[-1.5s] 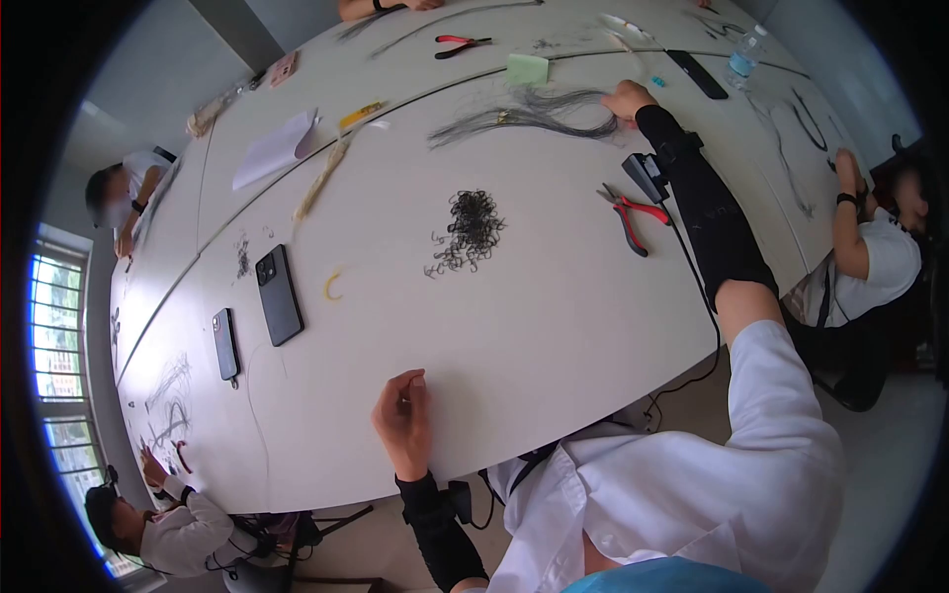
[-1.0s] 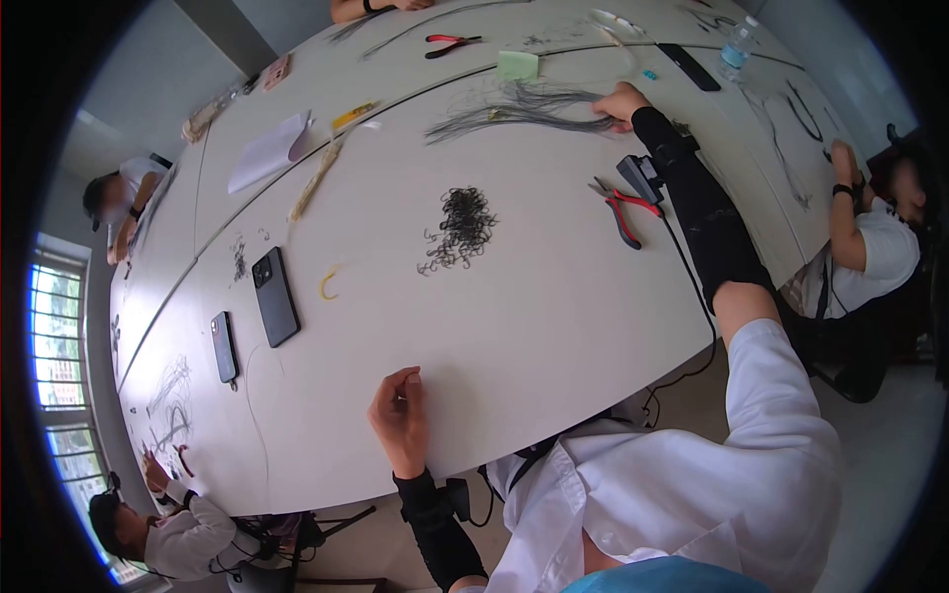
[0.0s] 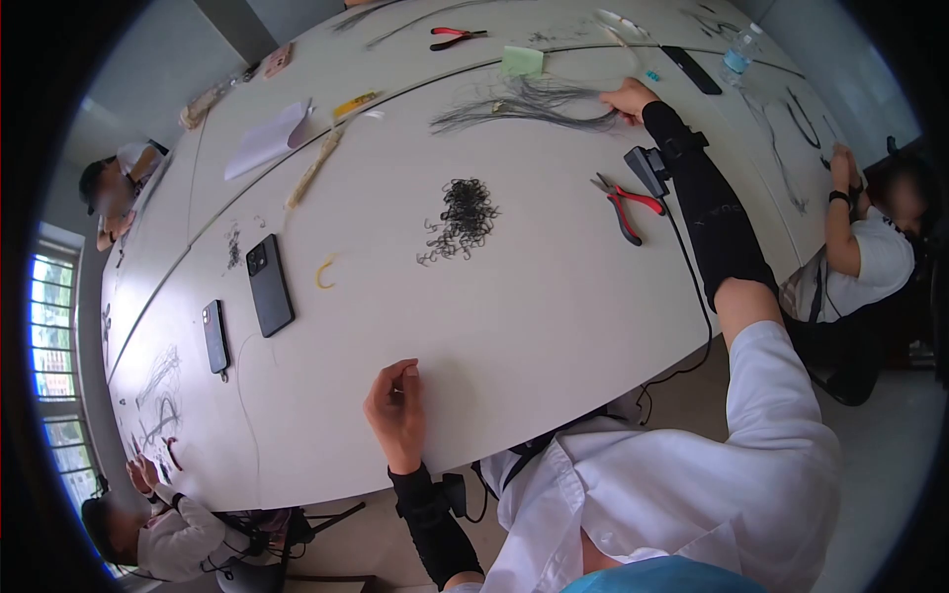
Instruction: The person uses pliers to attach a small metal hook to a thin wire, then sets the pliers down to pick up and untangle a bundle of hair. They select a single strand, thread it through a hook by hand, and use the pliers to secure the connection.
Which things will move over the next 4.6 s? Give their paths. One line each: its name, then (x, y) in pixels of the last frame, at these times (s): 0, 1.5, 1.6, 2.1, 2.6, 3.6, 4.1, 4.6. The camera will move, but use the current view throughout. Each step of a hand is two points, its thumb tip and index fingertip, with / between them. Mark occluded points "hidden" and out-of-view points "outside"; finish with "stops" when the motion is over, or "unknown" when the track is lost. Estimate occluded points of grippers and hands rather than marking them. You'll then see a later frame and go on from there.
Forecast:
bundle of long dark hair: (541, 104) (569, 67) (554, 52) (477, 11) (269, 33) (210, 116) (357, 251) (358, 159)
left hand: (410, 369)/(413, 366) (386, 259)/(369, 228) (399, 144)/(358, 93) (429, 10)/(464, 48) (179, 54)/(241, 45) (99, 269)/(134, 265) (324, 288)/(322, 183) (326, 189)/(394, 224)
right hand: (599, 99)/(612, 109) (569, 31)/(568, 40) (551, 23)/(550, 30) outside/(555, 2) (665, 11)/(627, 42) (453, 17)/(445, 95) (372, 237)/(417, 235) (377, 115)/(425, 163)

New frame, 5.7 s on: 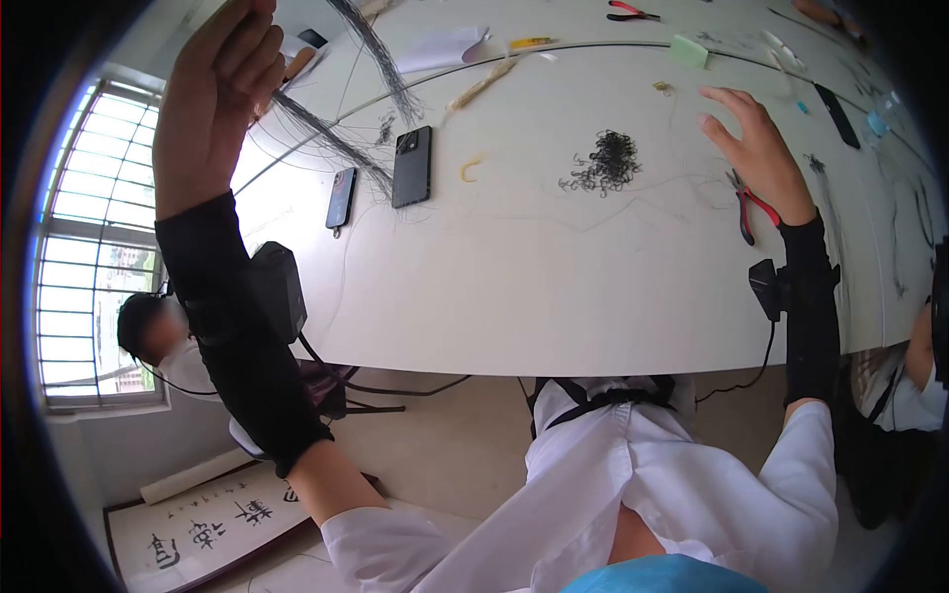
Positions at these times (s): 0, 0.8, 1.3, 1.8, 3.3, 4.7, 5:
bundle of long dark hair: (334, 67) (367, 44) (404, 60) (318, 84) (386, 61) (436, 32) (435, 34)
left hand: (230, 20)/(262, 18) outside/(301, 4) outside (225, 19)/(237, 28) outside outside outside/(378, 0)
right hand: (705, 115)/(706, 93) (598, 175)/(593, 200) (457, 125)/(469, 100) (696, 165)/(699, 175) (472, 136)/(485, 141) (506, 89)/(525, 78) (543, 102)/(541, 104)

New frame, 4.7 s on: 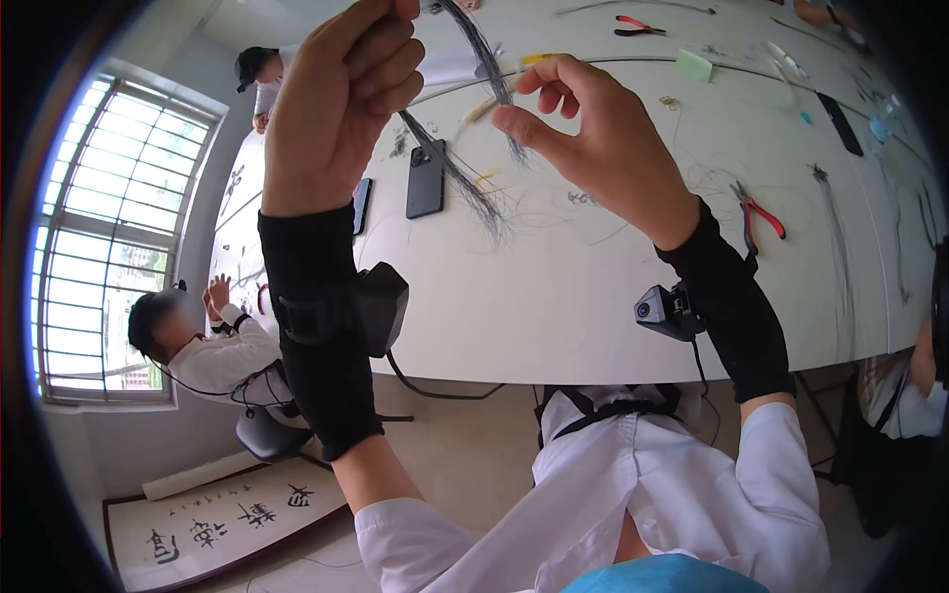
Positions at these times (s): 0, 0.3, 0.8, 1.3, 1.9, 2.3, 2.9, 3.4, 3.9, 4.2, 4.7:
bundle of long dark hair: (452, 52) (452, 54) (453, 71) (495, 106) (412, 123) (412, 103) (454, 66) (366, 102) (440, 122) (477, 156) (468, 98)
left hand: outside/(405, 8) outside/(400, 21) (382, 3)/(402, 43) outside/(452, 27) (324, 1)/(337, 15) (335, 3)/(356, 19) (360, 51)/(380, 76) (294, 93)/(322, 99) (394, 108)/(425, 115) (458, 106)/(495, 102) (417, 101)/(443, 107)
right hand: (516, 105)/(534, 95) (551, 117)/(549, 119) (613, 124)/(612, 115) (543, 217)/(546, 185) (560, 268)/(568, 277) (577, 188)/(585, 159) (552, 147)/(545, 161) (581, 237)/(590, 230) (596, 65)/(602, 76) (489, 132)/(505, 131) (630, 136)/(630, 129)

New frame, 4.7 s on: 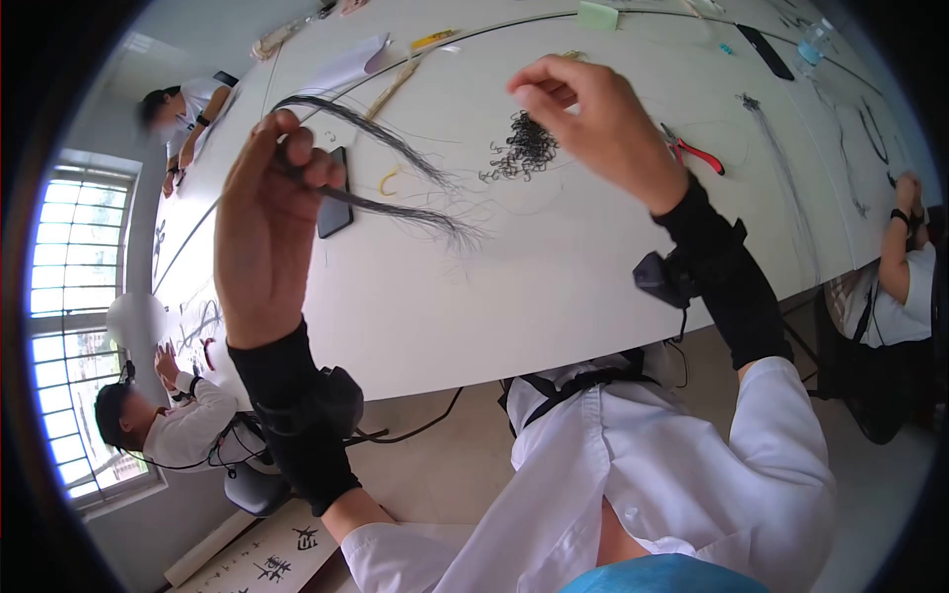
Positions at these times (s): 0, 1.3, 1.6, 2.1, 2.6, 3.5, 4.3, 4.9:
bundle of long dark hair: (319, 107) (470, 53) (383, 71) (350, 87) (420, 102) (235, 118) (243, 144) (228, 164)
left hand: (264, 129)/(291, 126) (441, 46)/(482, 62) (351, 80)/(381, 86) (324, 95)/(354, 102) (393, 45)/(441, 56) (168, 137)/(182, 143) (174, 166)/(191, 161) (171, 186)/(187, 181)
right hand: (525, 99)/(524, 91) (504, 92)/(519, 103) (614, 40)/(601, 59) outside (423, 81)/(464, 93) (639, 117)/(626, 118) (667, 145)/(667, 132) (656, 129)/(658, 128)

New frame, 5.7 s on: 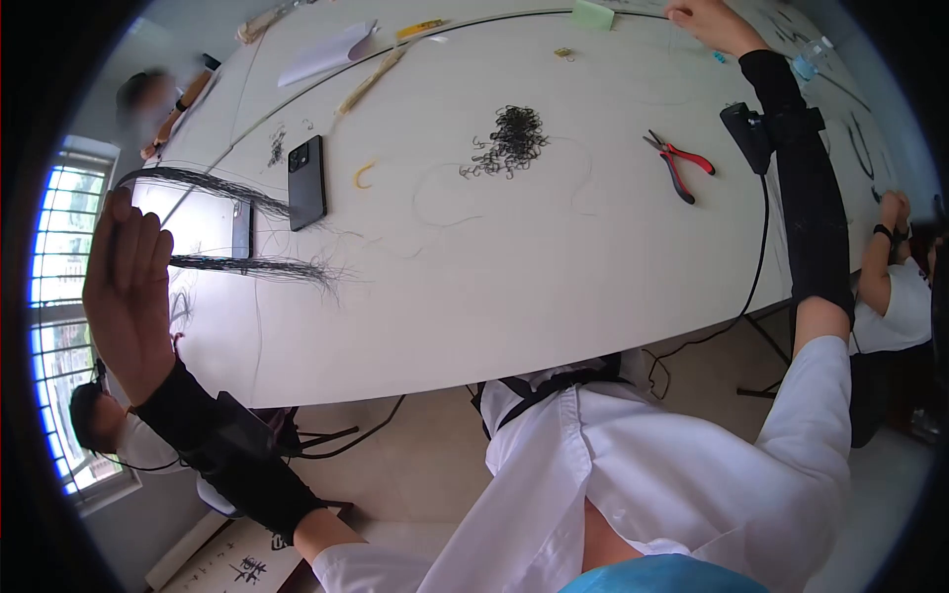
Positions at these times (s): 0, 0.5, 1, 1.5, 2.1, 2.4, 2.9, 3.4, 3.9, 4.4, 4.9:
bundle of long dark hair: (171, 178) (150, 178) (119, 172) (150, 132) (145, 153) (150, 159) (248, 88) (254, 95) (211, 141) (234, 123) (238, 148)
left hand: (105, 220)/(123, 189) (78, 237)/(95, 200) unknown
right hand: (669, 17)/(686, 17) (566, 133)/(572, 128) outside (381, 249)/(385, 245) (627, 4)/(609, 15) (665, 41)/(668, 27) (256, 124)/(269, 124) (297, 116)/(292, 146) (293, 172)/(313, 202) (239, 185)/(256, 141) (298, 188)/(330, 215)

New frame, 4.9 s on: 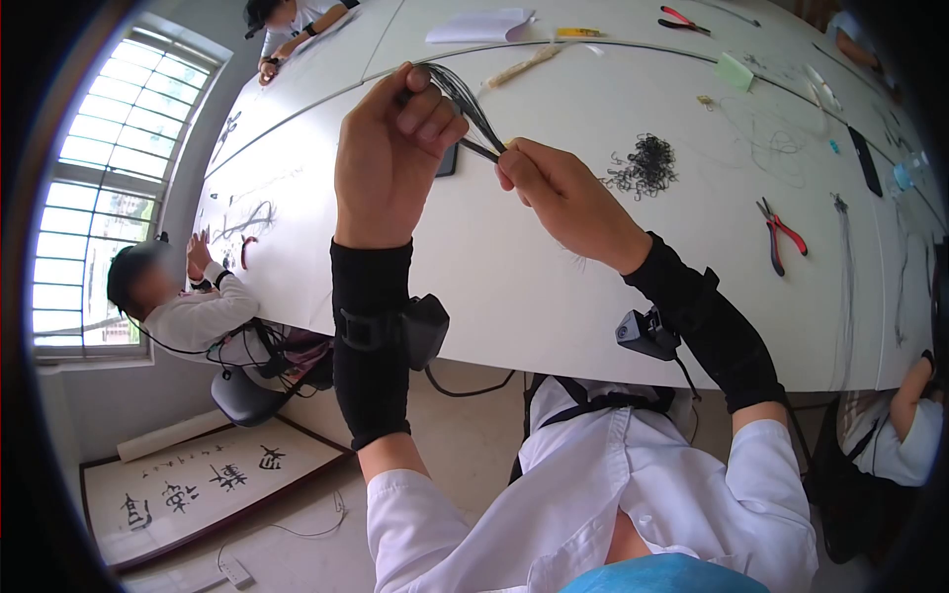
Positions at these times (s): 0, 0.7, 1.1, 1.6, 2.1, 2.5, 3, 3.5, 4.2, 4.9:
bundle of long dark hair: (460, 96) (469, 138) (458, 163) (479, 195) (465, 231) (470, 224) (481, 187) (477, 195) (516, 190) (523, 186)
yellow thread: (504, 157) (504, 157) (504, 157) (504, 157) (502, 155) (531, 220) (575, 289) (572, 288) (586, 296) (588, 299)
left hand: (400, 72)/(408, 88) (433, 118)/(440, 144) (400, 132)/(409, 153) (427, 174)/(427, 202) (421, 198)/(425, 227) (413, 189)/(420, 215) (443, 155)/(440, 187) (431, 166)/(451, 189) (512, 197)/(538, 184) (518, 195)/(546, 185)
right hand: (505, 156)/(515, 188) (459, 186)/(470, 138) (488, 194)/(491, 212) (514, 206)/(522, 215) (518, 142)/(526, 139) (559, 223)/(573, 215) (473, 233)/(476, 185) (507, 207)/(521, 225) (525, 195)/(523, 211) (539, 189)/(536, 214)

